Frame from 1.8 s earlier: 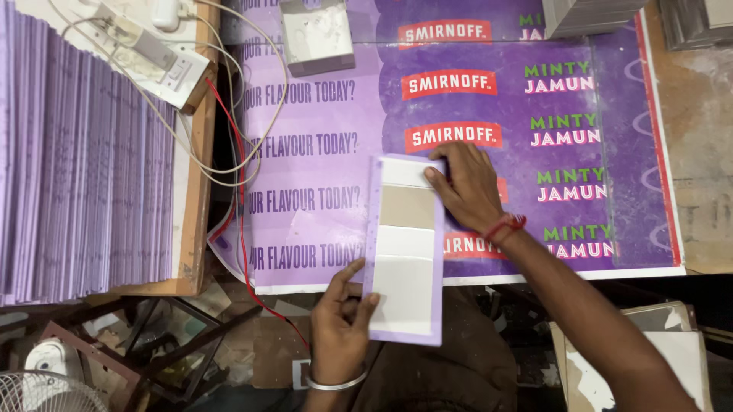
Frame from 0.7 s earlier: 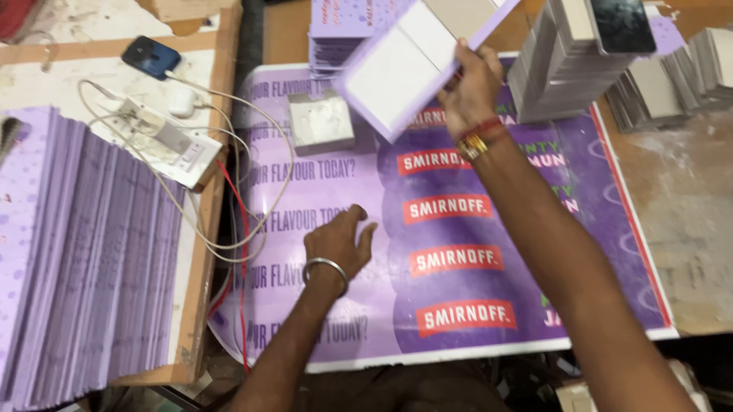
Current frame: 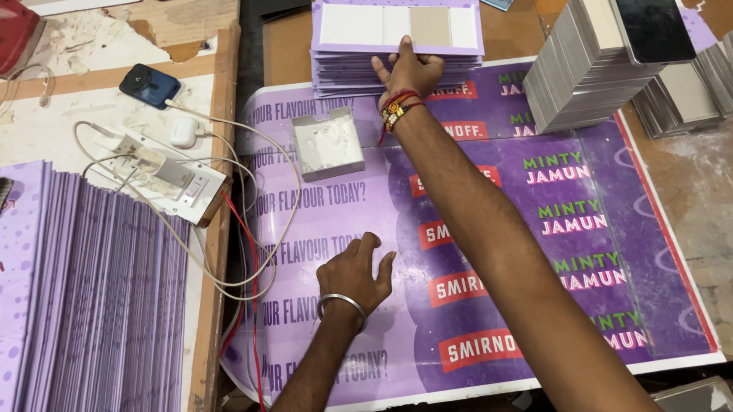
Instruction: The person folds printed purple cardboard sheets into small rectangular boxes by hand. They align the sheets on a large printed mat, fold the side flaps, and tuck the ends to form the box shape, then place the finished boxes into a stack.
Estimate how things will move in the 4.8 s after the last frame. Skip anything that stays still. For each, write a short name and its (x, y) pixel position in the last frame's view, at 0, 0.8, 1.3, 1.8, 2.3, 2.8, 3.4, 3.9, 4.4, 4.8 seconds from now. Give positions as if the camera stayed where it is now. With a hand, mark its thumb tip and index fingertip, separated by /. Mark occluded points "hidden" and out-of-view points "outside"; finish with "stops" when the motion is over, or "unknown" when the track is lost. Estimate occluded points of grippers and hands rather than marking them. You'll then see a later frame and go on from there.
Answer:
right hand: (406, 38)/(413, 50) (425, 46)/(423, 61) (416, 35)/(410, 59) (440, 212)/(423, 220) (440, 297)/(441, 287) (439, 300)/(437, 283) (439, 317)/(440, 302) stops

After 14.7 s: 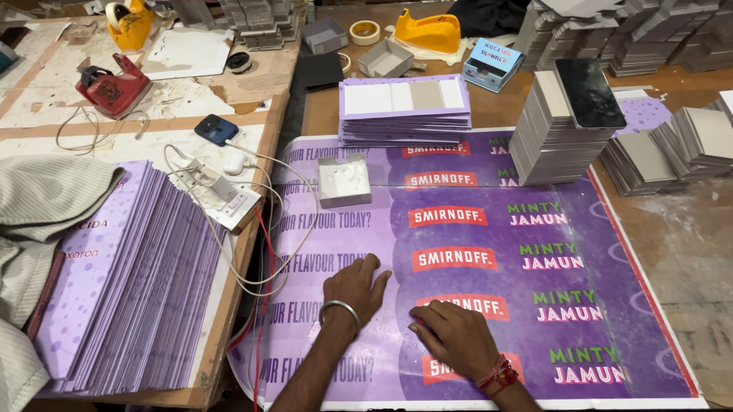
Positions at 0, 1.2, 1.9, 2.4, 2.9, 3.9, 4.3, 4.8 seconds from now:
purple-edged cardboard box cover with white end flaps: hidden hidden hidden (669, 324) (669, 324) (607, 361) (484, 339) (435, 335)
left hand: (387, 274)/(374, 268) (384, 274)/(371, 269) (384, 274)/(371, 269) (385, 275)/(373, 270) (392, 275)/(379, 269) (396, 280)/(383, 274) (438, 319)/(430, 314) (388, 322)/(393, 300)
right hand: (412, 327)/(417, 317) (409, 328)/(414, 317) (409, 327)/(413, 317) (410, 328)/(415, 317) (420, 328)/(425, 319) outside/(589, 386) (447, 397)/(444, 371) (434, 345)/(431, 278)

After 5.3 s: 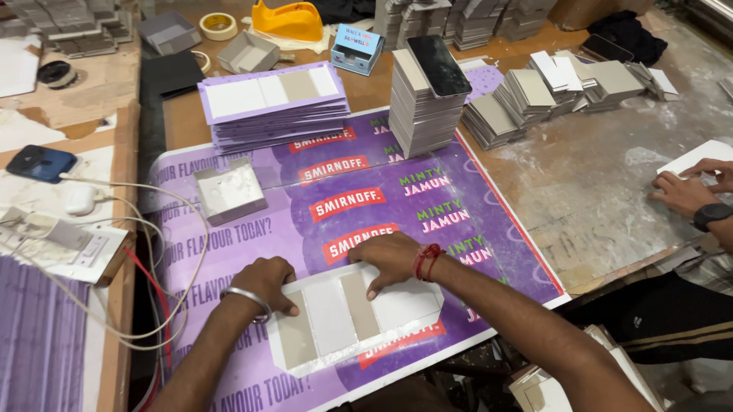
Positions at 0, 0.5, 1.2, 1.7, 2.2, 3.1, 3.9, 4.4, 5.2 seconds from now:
purple-edged cardboard box cover with white end flaps: (353, 312) (352, 321) (357, 324) (352, 320) (348, 322) (352, 332) (349, 357) (331, 339) (325, 342)
left hand: (292, 316)/(285, 292) (291, 322)/(290, 305) (307, 325)/(297, 311) (366, 335)/(321, 287) (380, 334)/(325, 285) outside (308, 352)/(307, 335) (292, 347)/(290, 316) (343, 349)/(298, 320)
right hand: (373, 300)/(356, 266) (370, 308)/(361, 279) (377, 307)/(359, 282) (376, 304)/(358, 287) (368, 309)/(365, 293) (354, 330)/(357, 293) (414, 299)/(407, 248) (361, 327)/(345, 295) (371, 317)/(344, 309)

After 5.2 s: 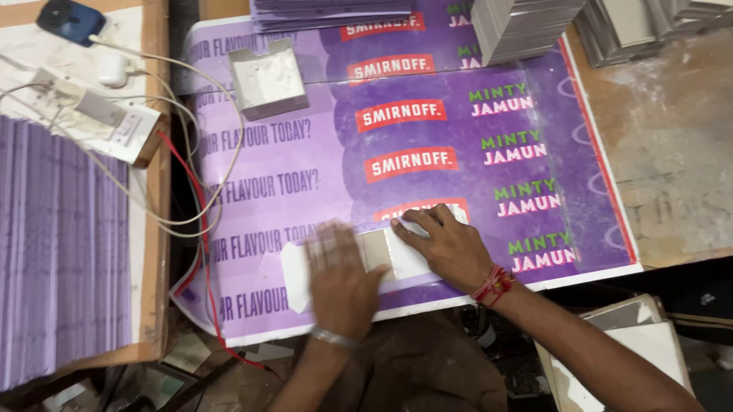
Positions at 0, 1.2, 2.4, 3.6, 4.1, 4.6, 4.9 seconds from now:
purple-edged cardboard box cover with white end flaps: (376, 255) (375, 266) (374, 265) (374, 259) (366, 261) (374, 287) (375, 296)
left hand: (392, 264)/(349, 227) (338, 279)/(330, 250) (326, 212)/(306, 164) (351, 242)/(324, 212) (353, 230)/(301, 201) (356, 247)/(351, 220) (342, 229)/(333, 205)
right hand: (424, 238)/(397, 224) (405, 266)/(411, 259) (377, 210)/(379, 177) (380, 200)/(376, 173) (377, 209)/(383, 175) (376, 223)/(374, 190) (369, 230)/(368, 205)

